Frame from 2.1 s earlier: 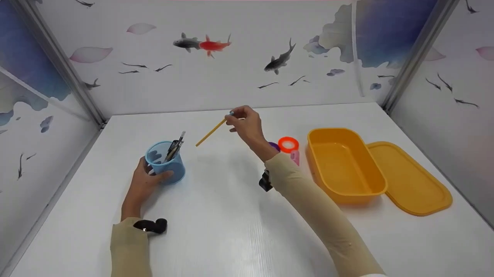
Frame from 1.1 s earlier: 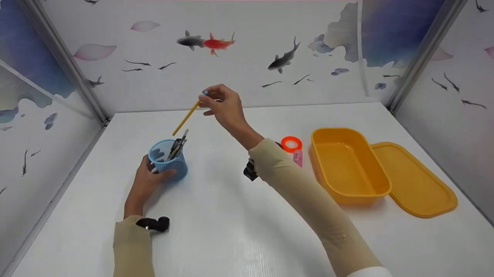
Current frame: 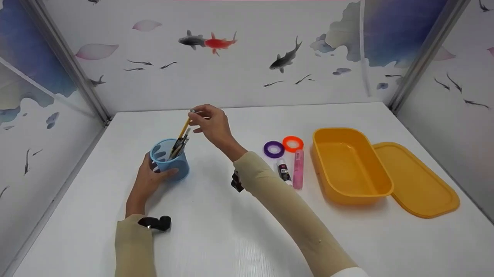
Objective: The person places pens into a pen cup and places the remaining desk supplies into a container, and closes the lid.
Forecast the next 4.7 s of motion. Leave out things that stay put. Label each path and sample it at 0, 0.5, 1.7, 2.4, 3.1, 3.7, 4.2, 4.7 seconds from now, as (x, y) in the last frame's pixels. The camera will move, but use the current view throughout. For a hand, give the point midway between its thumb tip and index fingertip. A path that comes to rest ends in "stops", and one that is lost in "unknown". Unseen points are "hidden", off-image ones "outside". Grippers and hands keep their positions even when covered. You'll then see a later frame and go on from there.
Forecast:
yellow pencil with blue cap: (182, 132) (180, 140) (177, 147) stops
right hand: (194, 116) (191, 122) (189, 129) (202, 126) (262, 131) (318, 135) (358, 135) (372, 147)

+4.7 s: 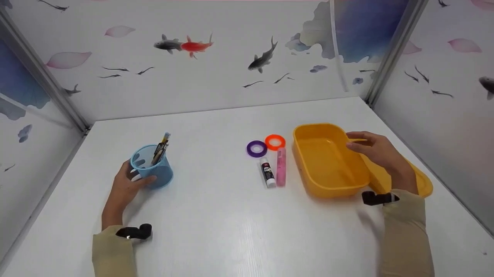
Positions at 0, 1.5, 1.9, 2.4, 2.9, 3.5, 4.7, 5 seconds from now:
left hand: (151, 166) (136, 134) (169, 135) (211, 149) (239, 159) (258, 162) (269, 165) (268, 165)

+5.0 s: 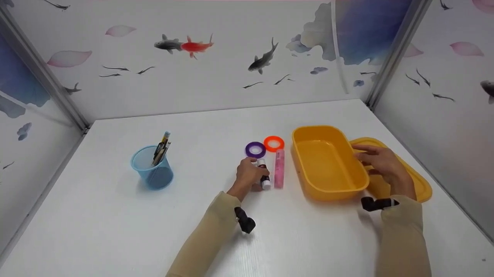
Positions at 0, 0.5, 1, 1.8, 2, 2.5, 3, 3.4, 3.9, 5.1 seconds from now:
black and white glue stick: (264, 174) (273, 165) (298, 160) (326, 161) (332, 165) (334, 171) (347, 174) stops
left hand: (266, 167) (276, 157) (300, 151) (328, 153) (333, 157) (337, 166) (335, 161) (320, 146) (296, 145) (283, 160)

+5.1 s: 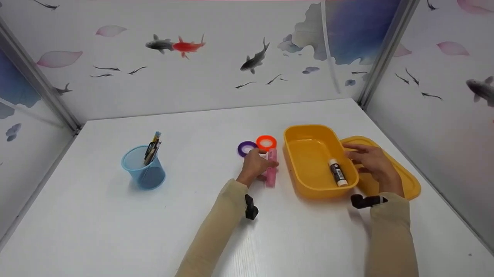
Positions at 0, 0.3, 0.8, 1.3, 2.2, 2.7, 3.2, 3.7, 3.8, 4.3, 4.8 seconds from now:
pink glue tube: (272, 168) (271, 168) (272, 167) (283, 156) (321, 164) (326, 170) stops
left hand: (275, 159) (274, 160) (274, 157) (286, 146) (321, 151) (324, 159) (321, 156) (298, 138) (293, 136) (271, 133) (256, 138)

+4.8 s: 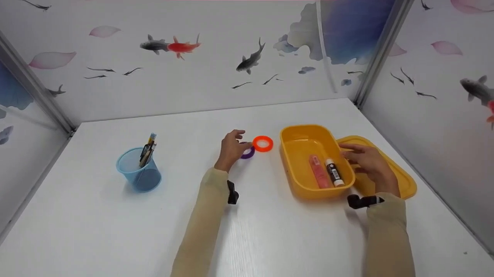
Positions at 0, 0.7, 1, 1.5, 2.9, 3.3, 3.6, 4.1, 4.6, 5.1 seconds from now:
purple tape roll: (245, 150) (245, 149) (245, 151) (257, 148) (304, 161) (308, 164) (304, 176) stops
left hand: (253, 139) (250, 148) (250, 150) (262, 147) (308, 163) (313, 165) (313, 161) (286, 138) (268, 141) (267, 142)

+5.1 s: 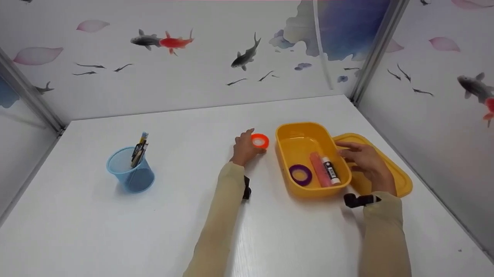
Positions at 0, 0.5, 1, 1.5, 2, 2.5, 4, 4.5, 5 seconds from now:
orange tape roll: (259, 142) (258, 144) (264, 138) (289, 148) (304, 163) (301, 176) stops
left hand: (262, 140) (261, 141) (268, 138) (293, 148) (307, 161) (303, 153) (287, 156) stops

